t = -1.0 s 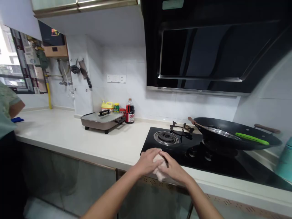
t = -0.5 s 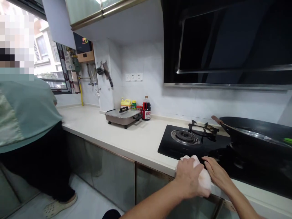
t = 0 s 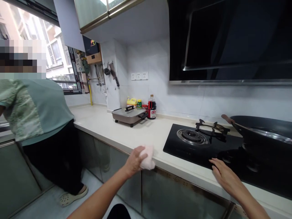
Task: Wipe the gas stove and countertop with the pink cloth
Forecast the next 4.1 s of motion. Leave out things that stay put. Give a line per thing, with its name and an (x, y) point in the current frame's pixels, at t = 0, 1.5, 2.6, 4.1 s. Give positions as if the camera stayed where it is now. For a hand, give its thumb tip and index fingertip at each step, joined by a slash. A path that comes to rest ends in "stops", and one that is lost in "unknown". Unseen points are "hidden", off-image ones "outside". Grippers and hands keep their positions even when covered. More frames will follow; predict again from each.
pink cloth: (147, 158) (143, 156) (184, 172) (162, 139)
left hand: (147, 167)/(148, 156) (141, 162)/(144, 158) (186, 192)/(185, 167) (163, 140)/(161, 134)

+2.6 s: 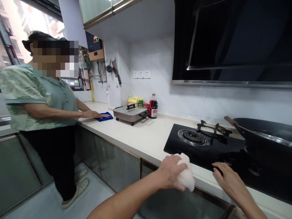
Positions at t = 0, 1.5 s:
pink cloth: (185, 173) (163, 139)
left hand: (185, 192)/(185, 168) (164, 140)/(161, 133)

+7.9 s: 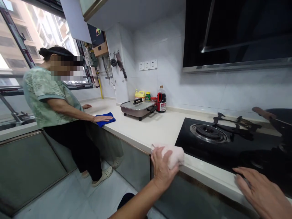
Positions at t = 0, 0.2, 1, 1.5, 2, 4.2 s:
pink cloth: (171, 156) (172, 157) (153, 152) (206, 179) (209, 176) (185, 166)
left hand: (172, 160)/(168, 151) (172, 165)/(169, 152) (156, 158)/(151, 146) (209, 192)/(209, 171) (217, 201)/(215, 168) unknown
right hand: (238, 178)/(233, 171) (237, 177)/(231, 170) (235, 175)/(230, 169) (235, 174)/(229, 169) (213, 169)/(208, 159) (183, 175)/(187, 159)

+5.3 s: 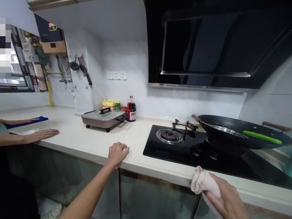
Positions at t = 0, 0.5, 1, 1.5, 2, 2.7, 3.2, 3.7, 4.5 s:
pink cloth: (204, 184) (177, 153) (161, 149) (150, 150) (184, 164) (139, 159) (167, 152) (158, 145) (149, 137)
right hand: (206, 187)/(205, 174) (179, 148)/(182, 143) (160, 146)/(161, 141) (149, 148)/(150, 145) (185, 163)/(183, 157) (141, 160)/(142, 154) (164, 143)/(162, 145) unknown

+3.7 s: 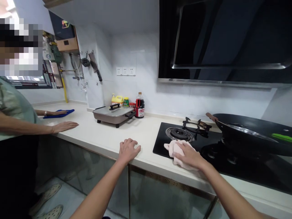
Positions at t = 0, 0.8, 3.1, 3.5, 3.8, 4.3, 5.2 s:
pink cloth: (168, 143) (158, 134) (208, 137) (192, 140) (187, 141) (173, 148) (246, 159)

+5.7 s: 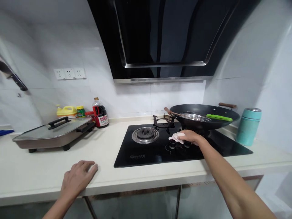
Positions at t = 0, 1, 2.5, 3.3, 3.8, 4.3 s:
pink cloth: hidden hidden (225, 149) (161, 162) (154, 173) (225, 160)

